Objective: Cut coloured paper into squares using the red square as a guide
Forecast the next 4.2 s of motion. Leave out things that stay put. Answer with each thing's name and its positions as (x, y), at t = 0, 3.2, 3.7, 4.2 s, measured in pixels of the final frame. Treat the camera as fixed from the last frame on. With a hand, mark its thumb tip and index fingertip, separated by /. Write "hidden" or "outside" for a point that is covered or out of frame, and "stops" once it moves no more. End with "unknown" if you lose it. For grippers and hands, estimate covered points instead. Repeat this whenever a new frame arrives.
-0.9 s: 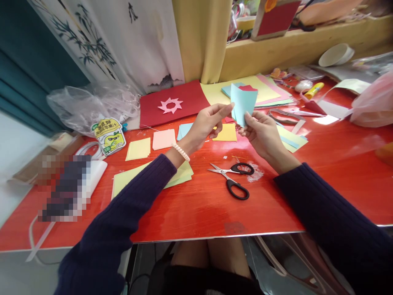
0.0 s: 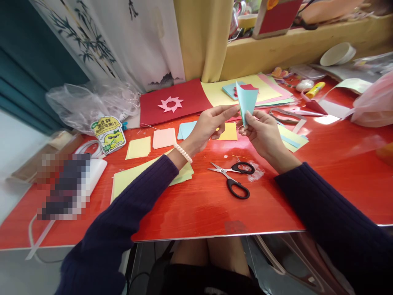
stack of light blue paper squares: (186, 129) (191, 119) (191, 118) (186, 130)
left hand: (238, 107)/(240, 114) (186, 125)/(184, 107) (184, 121)/(191, 107) unknown
right hand: (245, 110)/(244, 116) (194, 123)/(197, 100) (199, 123)/(200, 102) (192, 126)/(196, 124)

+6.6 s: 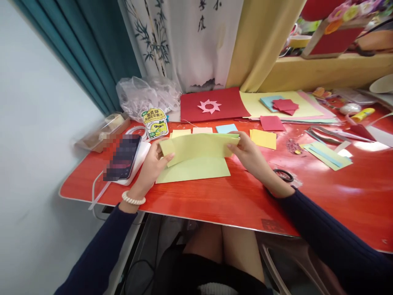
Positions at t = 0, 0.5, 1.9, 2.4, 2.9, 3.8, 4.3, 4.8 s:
long light green paper sheets: (198, 147) (197, 151) (359, 91) (297, 113) (274, 135) (270, 144) stops
red paper square template: (271, 123) (271, 123) (275, 121) (258, 84) (240, 133) (244, 145) stops
left hand: (175, 154)/(169, 142) (175, 153)/(170, 144) (271, 122)/(259, 114) (250, 85)/(246, 89) (235, 133)/(233, 122) (239, 143)/(239, 138) (235, 144)/(237, 136) (232, 140)/(232, 136)
right hand: (226, 145)/(227, 138) (222, 148)/(226, 139) (359, 129)/(380, 126) (325, 126)/(333, 123) (301, 139)/(303, 130) (298, 147)/(296, 139) stops

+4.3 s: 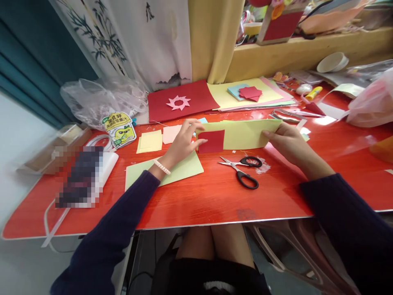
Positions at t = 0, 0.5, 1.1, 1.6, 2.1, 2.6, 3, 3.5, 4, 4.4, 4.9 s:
long light green paper sheets: (239, 134) (238, 134) (238, 135) (237, 135) (237, 135) (237, 134) (237, 135) (237, 135) (251, 116) (256, 111) (267, 112)
red paper square template: (211, 141) (210, 140) (210, 141) (209, 141) (209, 141) (209, 141) (208, 141) (209, 142) (210, 131) (215, 132) (219, 134)
left hand: (205, 139)/(204, 131) (201, 136)/(200, 132) (205, 139)/(203, 138) (205, 140)/(202, 138) (202, 139)/(194, 127) (200, 136)/(194, 125) (204, 140)/(203, 130) (203, 138)/(201, 140) (202, 130)/(196, 134) (209, 132)/(206, 135) (206, 132)/(204, 122)

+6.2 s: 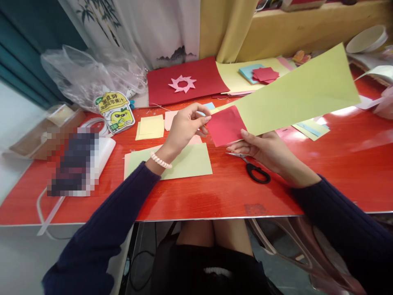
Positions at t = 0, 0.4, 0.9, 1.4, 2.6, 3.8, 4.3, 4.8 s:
long light green paper sheets: (285, 98) (285, 98) (294, 96) (274, 99) (256, 119) (255, 115) (273, 101) (285, 103)
red paper square template: (225, 126) (225, 126) (230, 124) (215, 117) (218, 127) (216, 123) (223, 120) (229, 119)
left hand: (210, 119)/(211, 116) (210, 119)/(211, 117) (217, 116)/(211, 114) (212, 117)/(197, 127) (214, 128)/(209, 132) (211, 122)/(198, 129) (218, 121)/(208, 128) (231, 130)/(223, 136)
right hand: (239, 130)/(236, 142) (240, 131)/(236, 144) (240, 129)/(238, 140) (266, 116)/(265, 110) (281, 123)/(287, 106) (288, 117)/(291, 101) (243, 130)/(234, 141) (238, 130)/(233, 141)

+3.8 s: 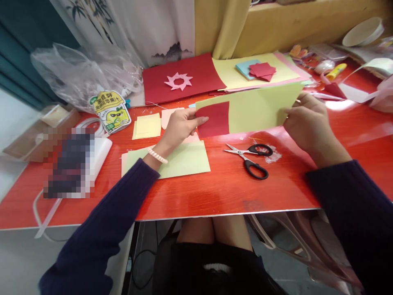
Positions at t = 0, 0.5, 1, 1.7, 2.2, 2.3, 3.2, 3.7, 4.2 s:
long light green paper sheets: (252, 111) (269, 96) (281, 98) (267, 105) (279, 110) (289, 115) (282, 98) (256, 74) (210, 37)
red paper square template: (213, 120) (219, 117) (226, 116) (226, 116) (223, 118) (225, 119) (212, 114) (201, 103) (159, 88)
black-handled scissors: (251, 157) (251, 157) (251, 157) (251, 157) (251, 157) (251, 157) (251, 157) (253, 157) (205, 126)
left hand: (208, 119)/(195, 127) (215, 118)/(204, 126) (228, 126)/(220, 133) (228, 128)/(222, 135) (235, 130)/(228, 139) (234, 131)/(227, 136) (221, 122)/(216, 124) (212, 112)/(210, 114) (176, 97)/(178, 110)
right hand: (284, 113)/(287, 96) (239, 126)/(231, 137) (234, 127)/(231, 138) (235, 128)/(231, 139) (232, 133)/(224, 146) (232, 133)/(222, 146) (249, 133)/(243, 136) (257, 164)/(263, 159) (216, 150)/(205, 138)

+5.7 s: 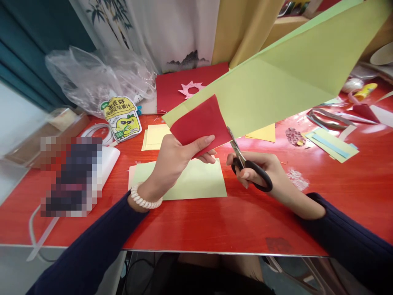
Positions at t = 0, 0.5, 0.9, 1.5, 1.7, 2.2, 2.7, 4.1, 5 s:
long light green paper sheets: (273, 84) (272, 91) (269, 94) (243, 113) (226, 114) (230, 115) (233, 114) (232, 121) (236, 121)
red paper square template: (201, 125) (203, 130) (205, 131) (208, 136) (211, 139) (212, 142) (212, 143) (215, 149) (219, 154)
left hand: (216, 135)/(213, 150) (219, 139)/(214, 156) (221, 141)/(215, 158) (224, 147)/(217, 163) (225, 149)/(217, 165) (226, 152)/(220, 168) (228, 151)/(219, 166) (233, 157)/(222, 173) (237, 163)/(228, 180)
right hand: (235, 172)/(238, 175) (233, 171)/(235, 175) (232, 168)/(232, 174) (233, 167)/(236, 176) (234, 166)/(237, 176) (236, 167)/(247, 182) (235, 164)/(245, 157) (234, 164)/(254, 154) (233, 161)/(252, 154)

